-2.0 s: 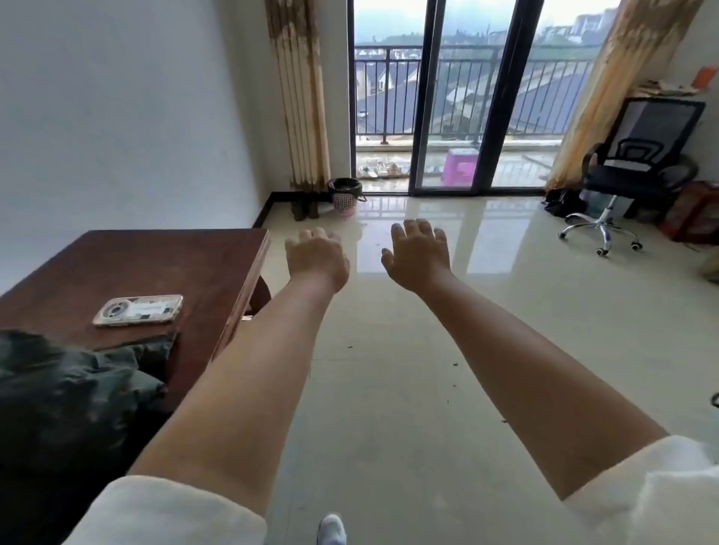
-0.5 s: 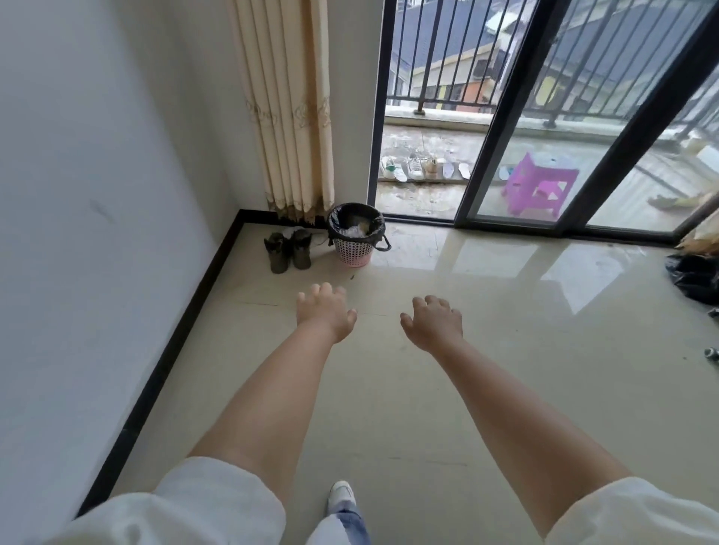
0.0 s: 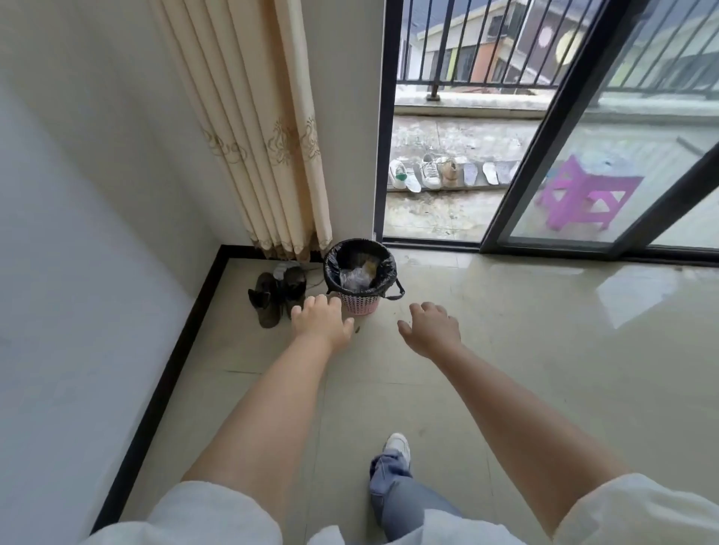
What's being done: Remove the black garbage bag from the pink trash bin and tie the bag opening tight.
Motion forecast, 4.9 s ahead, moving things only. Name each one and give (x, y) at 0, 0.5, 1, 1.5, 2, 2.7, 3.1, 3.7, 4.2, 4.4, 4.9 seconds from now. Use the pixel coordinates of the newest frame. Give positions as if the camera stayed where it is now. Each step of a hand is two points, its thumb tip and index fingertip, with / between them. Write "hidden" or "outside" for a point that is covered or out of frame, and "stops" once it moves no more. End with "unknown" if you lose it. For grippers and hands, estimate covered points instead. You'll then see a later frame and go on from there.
left hand: (351, 316)/(332, 304) (342, 228)/(333, 227) (343, 277)/(338, 275) (349, 291)/(347, 294) (346, 271)/(345, 271) (332, 274)/(333, 270) (322, 262)/(322, 264) (305, 257)/(315, 252) (323, 245)/(330, 241) (340, 245)/(341, 241) (344, 212)/(347, 219)
right hand: (402, 320)/(415, 313) (376, 233)/(385, 234) (360, 289)/(365, 284) (362, 297)/(362, 298) (366, 276)/(365, 276) (363, 292)/(373, 291) (358, 289)/(364, 294) (389, 278)/(393, 265) (392, 253)/(392, 261) (390, 254)/(390, 256) (375, 211)/(374, 218)

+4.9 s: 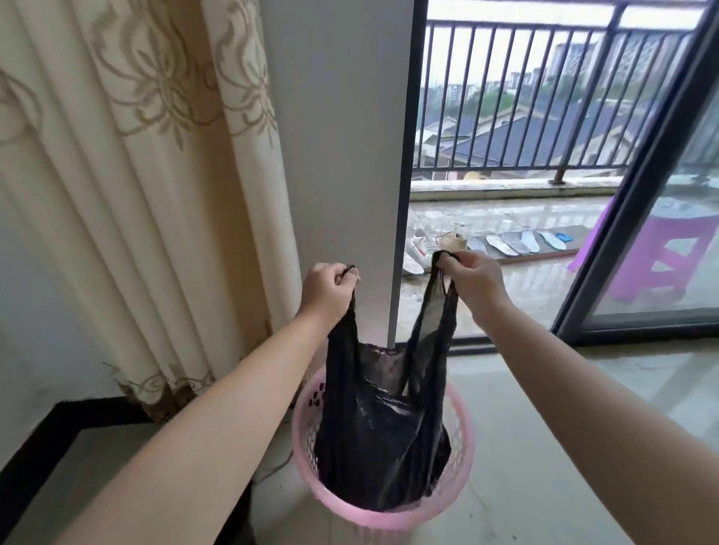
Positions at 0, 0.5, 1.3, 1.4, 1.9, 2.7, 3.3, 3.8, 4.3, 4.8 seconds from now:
black garbage bag: (382, 427) (433, 335) outside outside outside outside outside outside outside outside
left hand: (351, 268)/(360, 285) (499, 19)/(511, 32) outside outside outside outside outside outside outside outside
right hand: (437, 255)/(432, 274) outside/(636, 1) outside outside outside outside outside outside outside outside

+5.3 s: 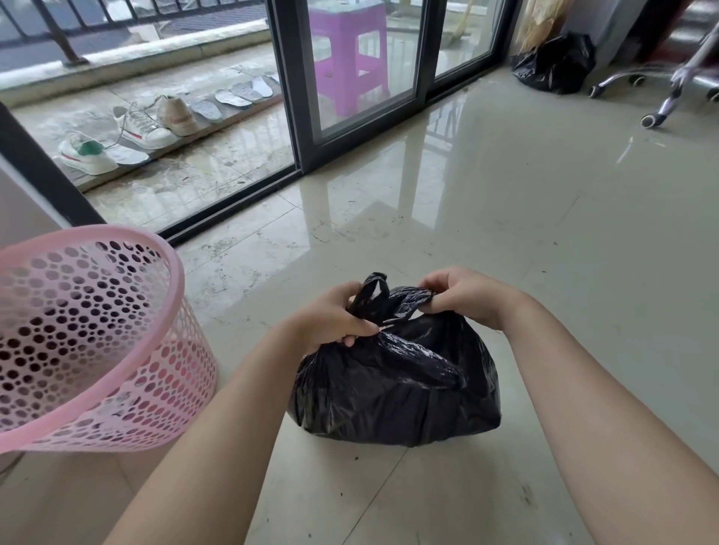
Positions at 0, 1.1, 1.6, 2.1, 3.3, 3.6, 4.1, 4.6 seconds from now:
black garbage bag: (395, 380) (402, 379) (401, 385) (393, 400) (385, 431) (378, 436) (377, 449) (399, 417)
left hand: (372, 329)/(377, 309) (353, 257)/(387, 271) (334, 295)/(324, 336) (310, 385)/(290, 398) (382, 332)/(376, 342) (412, 383)/(362, 366) (393, 380)/(377, 396) (362, 342)/(370, 360)
right hand: (417, 311)/(408, 309) (462, 214)/(467, 241) (439, 286)/(468, 317) (427, 349)/(464, 366) (439, 316)/(434, 334) (452, 281)/(448, 312) (432, 338)/(424, 281) (412, 331)/(416, 341)

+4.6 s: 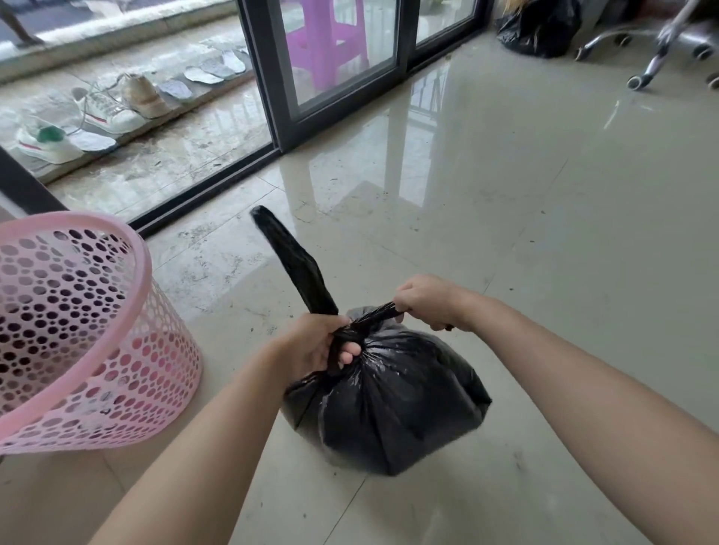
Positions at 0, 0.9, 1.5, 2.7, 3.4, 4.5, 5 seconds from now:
black garbage bag: (388, 393) (401, 381) (397, 403) (378, 424) (380, 430) (378, 434) (384, 412)
left hand: (347, 320)/(356, 338) (367, 365)/(381, 347) (333, 316)/(338, 314) (341, 338)/(339, 345) (272, 300)/(283, 339) (281, 290)/(279, 295) (354, 217)/(346, 213)
right hand: (398, 305)/(402, 315) (406, 338)/(369, 304) (385, 336)/(387, 343) (374, 322)/(362, 315) (376, 350)/(371, 350) (389, 355)/(381, 354) (406, 261)/(398, 258)

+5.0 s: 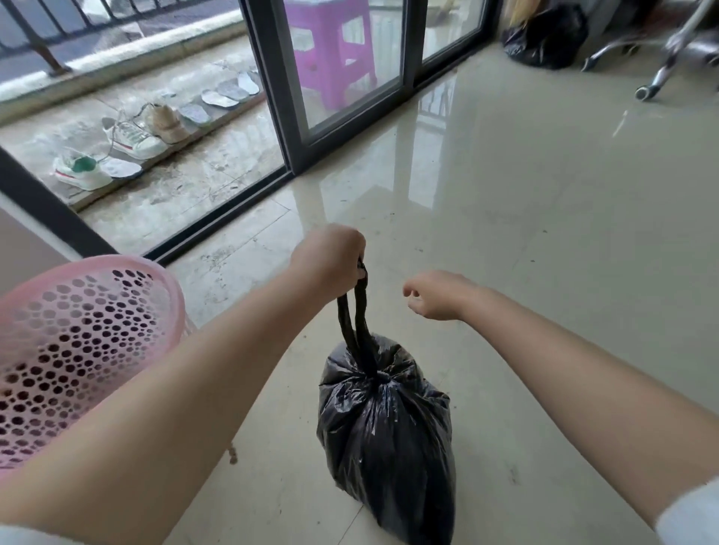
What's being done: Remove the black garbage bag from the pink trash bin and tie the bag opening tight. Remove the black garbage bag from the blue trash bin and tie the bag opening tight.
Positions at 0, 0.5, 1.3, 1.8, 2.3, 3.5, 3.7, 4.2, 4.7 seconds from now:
black garbage bag: (388, 438) (500, 258) hidden hidden outside outside outside stops
right hand: (409, 295)/(401, 291) outside unknown

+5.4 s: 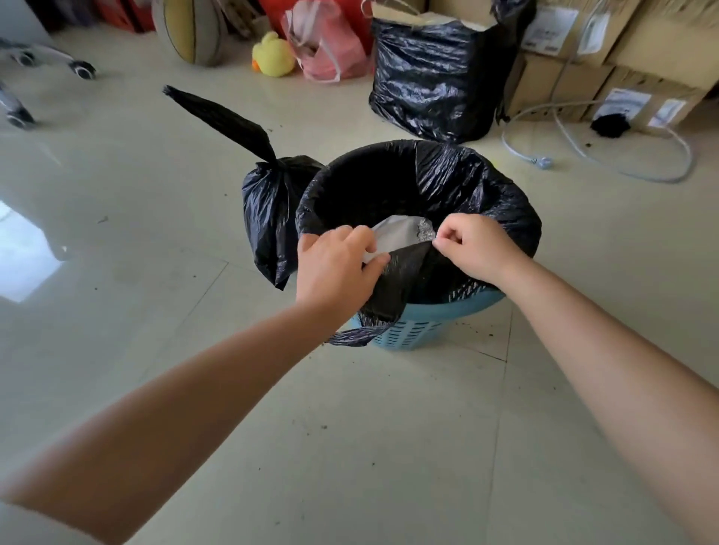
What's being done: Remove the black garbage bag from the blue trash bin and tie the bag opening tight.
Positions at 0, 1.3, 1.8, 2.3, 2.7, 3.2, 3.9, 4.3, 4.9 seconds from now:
black garbage bag: (418, 225) (412, 222) (409, 227) (404, 224) (392, 216) (394, 158) (389, 200) (396, 226) outside
left hand: (387, 247)/(369, 243) (376, 268)/(375, 258) (333, 215)/(289, 245) (311, 111)/(301, 106) (319, 138)/(288, 140) outside (218, 146)/(206, 144) (289, 10)/(265, 17) unknown
right hand: (433, 236)/(432, 245) (566, 226)/(544, 219) (501, 294)/(507, 293) (564, 122)/(551, 129) outside outside outside outside unknown

